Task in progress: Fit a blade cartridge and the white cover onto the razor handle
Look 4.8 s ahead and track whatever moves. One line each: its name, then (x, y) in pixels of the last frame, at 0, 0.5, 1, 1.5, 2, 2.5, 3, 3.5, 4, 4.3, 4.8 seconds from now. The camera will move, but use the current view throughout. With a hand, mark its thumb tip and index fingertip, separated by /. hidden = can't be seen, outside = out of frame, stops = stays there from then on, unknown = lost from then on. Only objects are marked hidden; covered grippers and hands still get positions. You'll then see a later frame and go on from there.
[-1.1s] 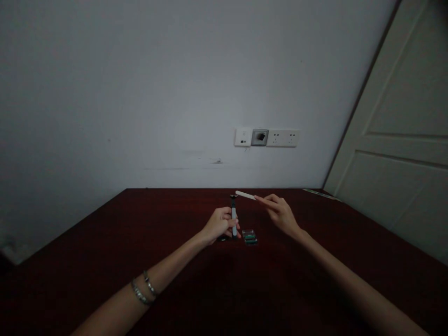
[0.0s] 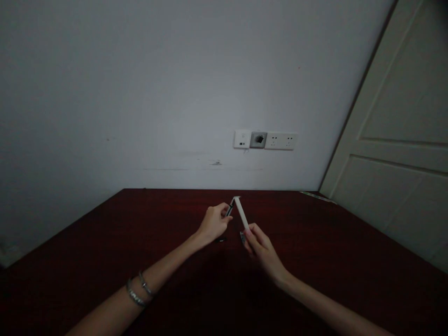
white toothbrush: (247, 229) (252, 220) (249, 225) (253, 224) (251, 225) (253, 219) (245, 227) (253, 215) (241, 232) (246, 230) (257, 217)
left hand: (231, 216)/(233, 213) (235, 217)/(234, 215) (235, 215)/(233, 212) (233, 215)/(234, 213) (241, 217)/(241, 212) (244, 217)/(243, 214) (241, 218)/(240, 216) (241, 214)/(239, 212) (243, 214)/(240, 212) stops

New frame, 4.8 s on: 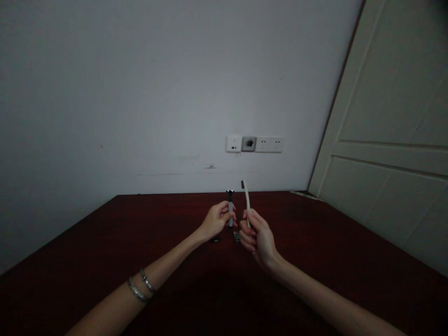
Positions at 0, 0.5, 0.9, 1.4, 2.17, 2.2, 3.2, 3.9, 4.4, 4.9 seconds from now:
white toothbrush: (249, 213) (244, 224) (244, 225) (247, 217) (249, 219) (249, 218) (247, 220) (246, 222) (266, 194) (249, 216)
left hand: (239, 213)/(235, 212) (241, 215)/(237, 213) (238, 216)/(236, 213) (235, 214)/(234, 211) (232, 213)/(233, 211) (233, 213)/(233, 211) (233, 215)/(235, 213) (232, 214)/(235, 210) (218, 210)/(226, 206) (214, 216)/(225, 212)
right hand: (244, 217)/(243, 225) (245, 219)/(243, 228) (244, 220)/(242, 229) (243, 221)/(238, 226) (244, 224)/(241, 233) (243, 225)/(241, 234) (242, 225)/(239, 234) (242, 227)/(239, 237) (266, 198)/(262, 201) (249, 215)/(254, 225)

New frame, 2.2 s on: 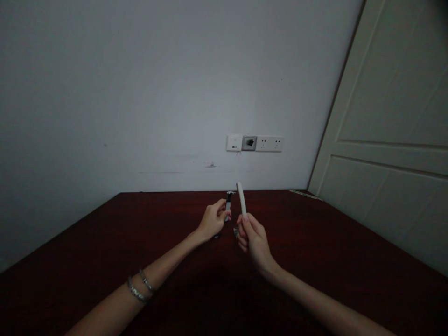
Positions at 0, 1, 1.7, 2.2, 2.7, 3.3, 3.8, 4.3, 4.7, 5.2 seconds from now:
white toothbrush: (245, 216) (243, 217) (242, 219) (263, 192) (246, 214) (252, 210) (251, 207) (253, 209) (252, 211) (242, 216)
left hand: (230, 211)/(231, 209) (231, 213)/(232, 211) (229, 212)/(233, 208) (216, 208)/(224, 204) (213, 214)/(223, 210) (213, 212)/(221, 208) stops
right hand: (240, 221)/(237, 231) (239, 222)/(236, 231) (238, 223)/(235, 233) (262, 196)/(258, 199) (245, 213)/(251, 222) (248, 213)/(252, 220) (251, 207)/(253, 214) (250, 211)/(253, 217) (250, 212)/(252, 218) (246, 214)/(247, 219)

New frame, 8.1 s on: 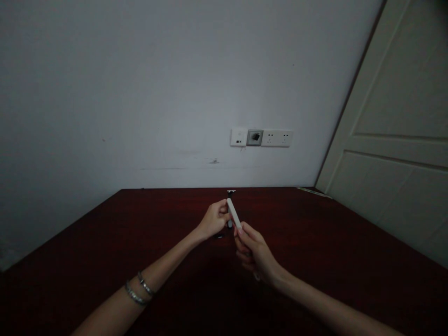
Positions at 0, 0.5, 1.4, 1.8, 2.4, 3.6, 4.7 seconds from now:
white toothbrush: (242, 231) (245, 219) (255, 220) (258, 219) (256, 211) (252, 207) (242, 220)
left hand: (238, 217)/(234, 213) (238, 218)/(235, 214) (218, 209)/(229, 204) (217, 209)/(229, 206) (224, 212)/(227, 210) (229, 215)/(226, 213) (228, 214)/(229, 209)
right hand: (238, 221)/(239, 229) (239, 219)/(241, 227) (252, 222)/(254, 234) (253, 222)/(256, 233) (254, 212)/(255, 219) (250, 205)/(248, 214) (240, 214)/(238, 226)

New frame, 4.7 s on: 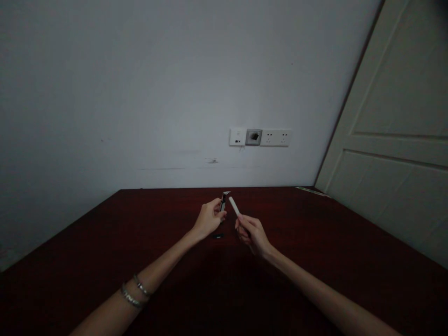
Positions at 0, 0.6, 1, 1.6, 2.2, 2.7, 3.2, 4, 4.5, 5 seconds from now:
white toothbrush: (241, 220) (239, 223) (239, 222) (245, 218) (252, 216) (258, 205) (257, 204) (247, 219) (246, 220) (253, 227)
left hand: (227, 214)/(228, 209) (229, 212)/(230, 207) (233, 216)/(236, 209) (221, 203)/(224, 201) (210, 204)/(223, 202) (220, 209)/(222, 206) (232, 220)/(230, 214) (230, 215)/(228, 209) (233, 220)/(233, 214) (222, 217)/(222, 212)
right hand: (239, 214)/(237, 226) (238, 215)/(236, 227) (238, 212)/(235, 225) (242, 216)/(239, 230) (247, 220)/(250, 229) (255, 206)/(256, 214) (253, 204)/(254, 213) (244, 211)/(241, 221) (241, 217)/(239, 227) (250, 229)/(245, 233)

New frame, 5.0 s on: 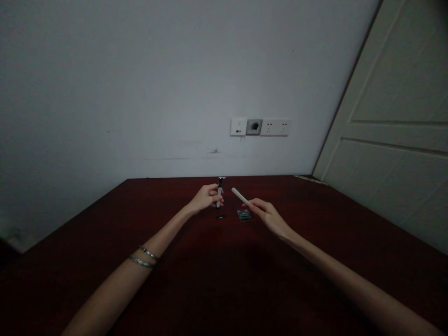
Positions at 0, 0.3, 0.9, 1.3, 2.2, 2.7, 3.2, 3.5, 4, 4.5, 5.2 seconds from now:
white toothbrush: (251, 205) (246, 231) (240, 235) stops
green and black blade cartridge: (244, 216) (244, 216) (244, 216) (244, 216) (244, 215) (245, 216) (241, 205) (233, 197) (232, 198) (231, 196) (235, 174)
left hand: (223, 198)/(222, 194) (221, 199)/(221, 195) (229, 201)/(230, 197) (228, 200)/(228, 196) (227, 203)/(229, 198) (230, 203)/(229, 199) (231, 202)/(230, 197) (230, 198)/(228, 192) (231, 197)/(228, 193) (228, 195)/(225, 191) (223, 188)/(220, 184)
right hand: (248, 206)/(243, 210) (243, 233)/(236, 231) (240, 237)/(226, 232) (241, 213)/(236, 211) (246, 214)/(242, 215) (246, 214)/(245, 216) (242, 203)/(241, 206) (236, 196)/(234, 198) (234, 197)/(232, 198) (237, 200)/(231, 197) (240, 175)/(239, 178)

